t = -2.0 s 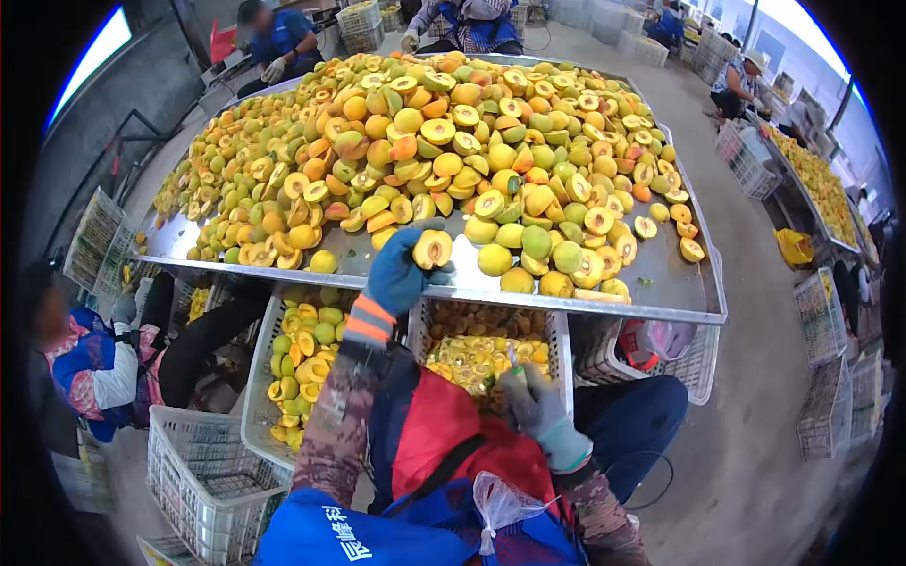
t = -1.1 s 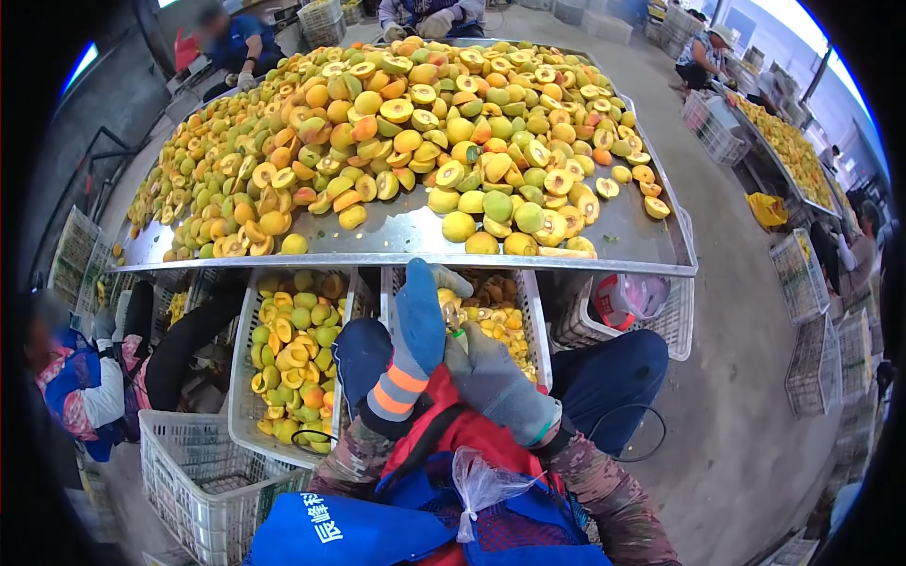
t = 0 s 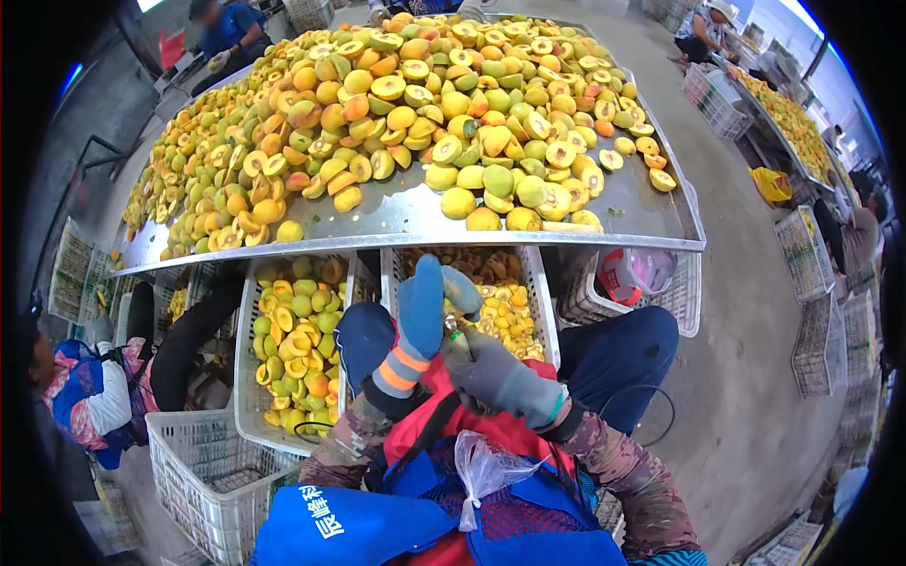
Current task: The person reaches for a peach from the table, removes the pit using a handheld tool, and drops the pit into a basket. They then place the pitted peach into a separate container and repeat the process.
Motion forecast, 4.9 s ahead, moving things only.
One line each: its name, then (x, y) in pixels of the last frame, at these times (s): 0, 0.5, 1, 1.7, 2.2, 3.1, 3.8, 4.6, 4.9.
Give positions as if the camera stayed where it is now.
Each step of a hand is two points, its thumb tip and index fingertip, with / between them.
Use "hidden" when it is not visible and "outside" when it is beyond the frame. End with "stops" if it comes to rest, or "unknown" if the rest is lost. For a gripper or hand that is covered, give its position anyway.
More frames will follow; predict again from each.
small metal pitting tool with green handle: (453, 331) (446, 332) (443, 313) (438, 285) (458, 291) hidden hidden (463, 322) (471, 280)
yellow peach half: (289, 232) (289, 232) (289, 232) (342, 219) (435, 285) (443, 327) (277, 310) hidden hidden
yellow peach half: (348, 200) (348, 200) (348, 200) (348, 200) (348, 200) (348, 200) (348, 200) (362, 193) (414, 229)
left hand: (436, 265)/(469, 298) (438, 261)/(458, 304) (300, 283)/(303, 286) (313, 213)/(341, 193) (420, 290)/(442, 241) (429, 271)/(460, 321) (284, 303)/(275, 297) (389, 211)/(374, 196) (426, 225)/(412, 189)
right hand: (444, 348)/(452, 366) (438, 347)/(450, 370) (466, 309)/(475, 321) (447, 289)/(433, 321) (461, 310)/(447, 338) (440, 362)/(453, 387) (506, 300)/(502, 311) (464, 336)/(465, 349) (472, 300)/(472, 312)

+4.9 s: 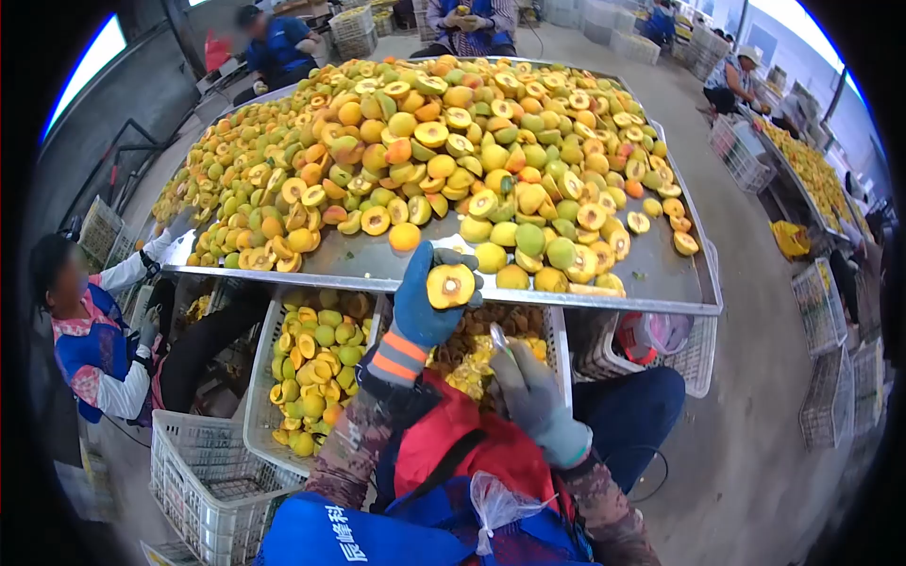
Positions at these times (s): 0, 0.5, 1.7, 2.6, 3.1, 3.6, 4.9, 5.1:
small metal pitting tool with green handle: (500, 341) (495, 352) (484, 381) (476, 397) (484, 365) hidden (493, 375) hidden
yellow peach half: (450, 286) (487, 343) (473, 371) (469, 367) hidden hidden hidden hidden
orange-yellow peach half: (405, 238) (405, 238) (405, 238) (405, 238) (405, 238) (418, 225) (480, 335) (494, 358)
peach pit with yellow flesh: hidden hidden hidden (457, 404) (423, 466) stops
left hand: (462, 285)/(452, 248) (472, 330)/(492, 317) (434, 328)/(482, 349) (454, 307)/(456, 358) (351, 294)/(340, 287) (416, 237)/(416, 215) (488, 324)/(503, 334) (467, 320)/(497, 339)
right hand: (499, 360)/(497, 370) (486, 370)/(498, 367) (479, 395)/(492, 392) (481, 402)/(486, 429) (483, 385)/(483, 382) (506, 387)/(505, 376) (482, 382)/(484, 394) (484, 388)/(485, 416)

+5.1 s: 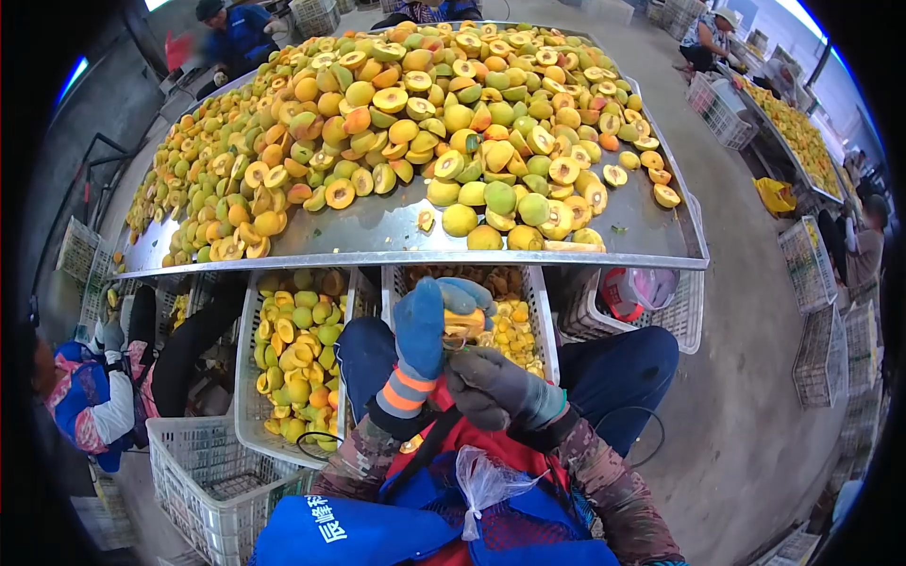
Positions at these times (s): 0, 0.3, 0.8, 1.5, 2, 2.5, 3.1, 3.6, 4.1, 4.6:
small metal pitting tool with green handle: hidden hidden hidden (461, 314) (452, 329) (457, 372) (454, 370) (435, 364) (488, 344) (532, 326)
orange-yellow peach half: (462, 324) (398, 310) hidden hidden hidden hidden hidden hidden hidden hidden
yellow peach half: (459, 219) (459, 219) (459, 219) (424, 284) (438, 311) (447, 332) (457, 352) (429, 325) hidden hidden
golden peach half: (484, 239) (484, 239) (484, 239) (484, 239) (484, 239) (484, 239) (484, 239) (484, 239) (484, 239) (457, 215)
left hand: (428, 286)/(464, 304) (369, 285)/(390, 279) (436, 222)/(419, 211) (375, 254)/(423, 243) (396, 291)/(435, 278) (457, 325)/(473, 332) (455, 326)/(474, 339) (412, 281)/(444, 299) (372, 270)/(361, 258) (446, 212)/(457, 203)
right hand: (455, 358)/(459, 387) (482, 332)/(483, 361) (477, 341)/(473, 350) (461, 331)/(471, 325) (447, 343)/(460, 335) (447, 387)/(454, 400) (444, 385)/(454, 397) (430, 376)/(447, 397) (481, 344)/(489, 345) (520, 341)/(517, 352)

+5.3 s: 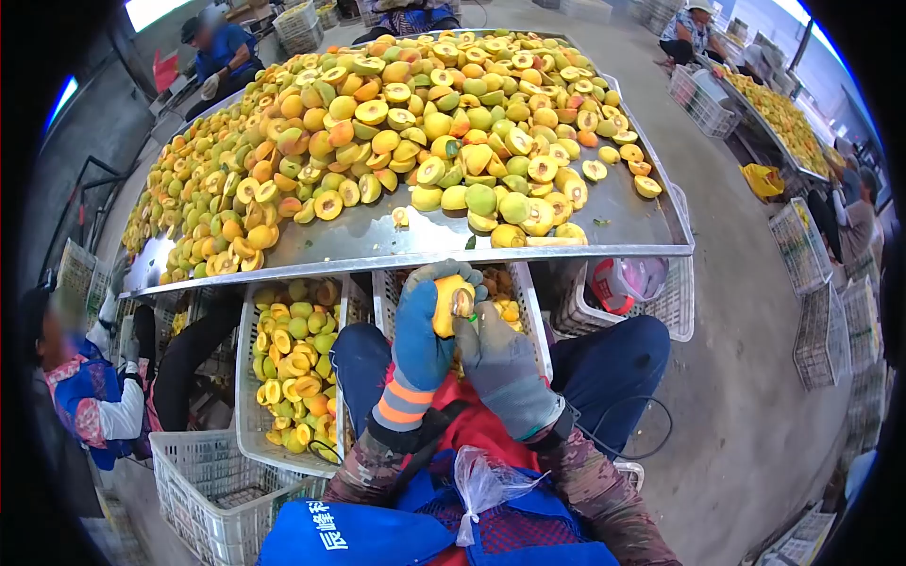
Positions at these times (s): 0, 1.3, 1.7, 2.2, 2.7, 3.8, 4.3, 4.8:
small metal pitting tool with green handle: (466, 310) (465, 327) (446, 334) (444, 334) (441, 347) hidden hidden (483, 315)
golden peach half: (452, 303) (452, 319) (434, 323) (421, 326) (437, 334) hidden hidden hidden
pale yellow peach half: (456, 198) (456, 198) (456, 198) (456, 198) (456, 198) (456, 198) (435, 205) (406, 216)
left hand: (420, 287)/(450, 267) (422, 303)/(454, 285) (419, 305)/(438, 294) (377, 305)/(408, 299) (400, 308)/(433, 322) (303, 385)/(303, 381) (459, 216)/(458, 188) (389, 236)/(400, 219)
right hand: (456, 324)/(475, 321) (458, 341)/(470, 344) (440, 348)/(443, 352) (433, 349)/(449, 345) (435, 361)/(440, 370) (480, 327)/(481, 357) (486, 344)/(484, 367) (478, 330)/(470, 346)

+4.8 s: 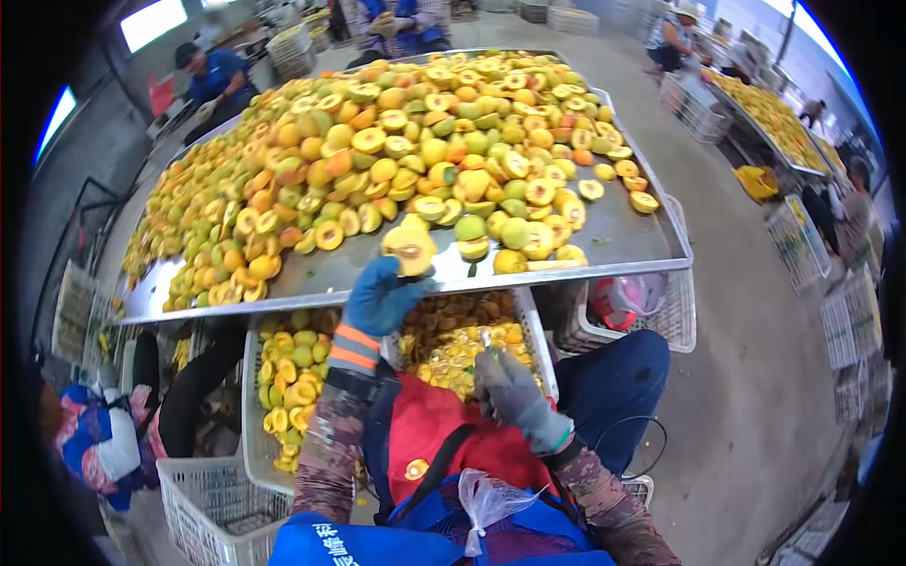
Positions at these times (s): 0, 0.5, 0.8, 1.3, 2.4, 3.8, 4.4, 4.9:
small metal pitting tool with green handle: (488, 344) (479, 333) (467, 342) (460, 363) hidden (449, 329) (450, 364) (449, 368)
pale yellow peach half: (409, 249) (454, 324) (446, 339) (446, 361) (330, 362) hidden hidden hidden
yellow-green peach half: (473, 248) (473, 248) (473, 248) (473, 248) (473, 248) (428, 326) (438, 353) hidden
left hand: (393, 269)/(403, 251) (428, 316)/(438, 298) (427, 333)/(444, 313) (423, 347)/(444, 335) (340, 355)/(340, 346) (390, 308)/(424, 291) (422, 307)/(448, 328) (435, 307)/(454, 340)
right hand: (484, 358)/(477, 374) (469, 356)/(472, 340) (466, 372)/(463, 349) (468, 394)/(458, 373) (468, 380)/(477, 399) (450, 355)/(445, 338) (444, 389)/(454, 394) (439, 383)/(457, 402)

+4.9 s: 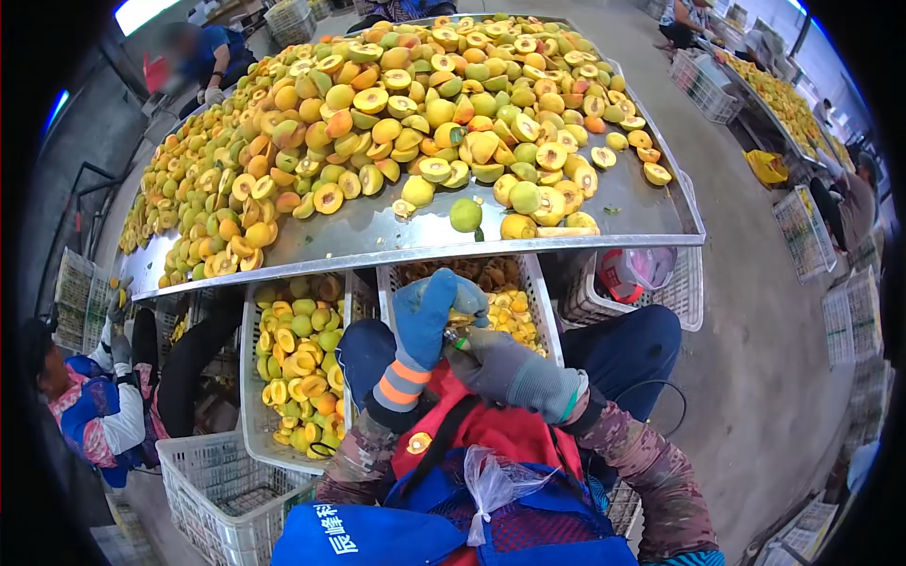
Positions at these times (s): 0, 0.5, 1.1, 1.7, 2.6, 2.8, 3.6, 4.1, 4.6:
small metal pitting tool with green handle: (456, 340) hidden hidden (479, 311) (465, 346) (466, 344) (476, 304) (481, 286) hidden
green peach half: (466, 215) (466, 215) (476, 200) (467, 301) (464, 329) (474, 328) hidden hidden hidden
pale yellow peach half: (418, 191) (418, 191) (418, 191) (418, 191) (418, 191) (418, 191) (418, 191) (455, 203) hidden
left hand: (442, 272)/(462, 309) (314, 307)/(307, 298) (460, 210)/(469, 179) (429, 288)/(455, 258) (446, 301)/(471, 320) (465, 295)/(479, 322) (329, 225)/(320, 212) (427, 212)/(429, 196) (466, 199)/(451, 181)
right hand: (444, 355)/(464, 376) (485, 339)/(494, 334) (509, 331)/(510, 349) (477, 336)/(477, 320) (456, 361)/(461, 369) (456, 358)/(469, 361) (470, 334)/(481, 344) (474, 304)/(481, 309) (495, 333)/(489, 329)

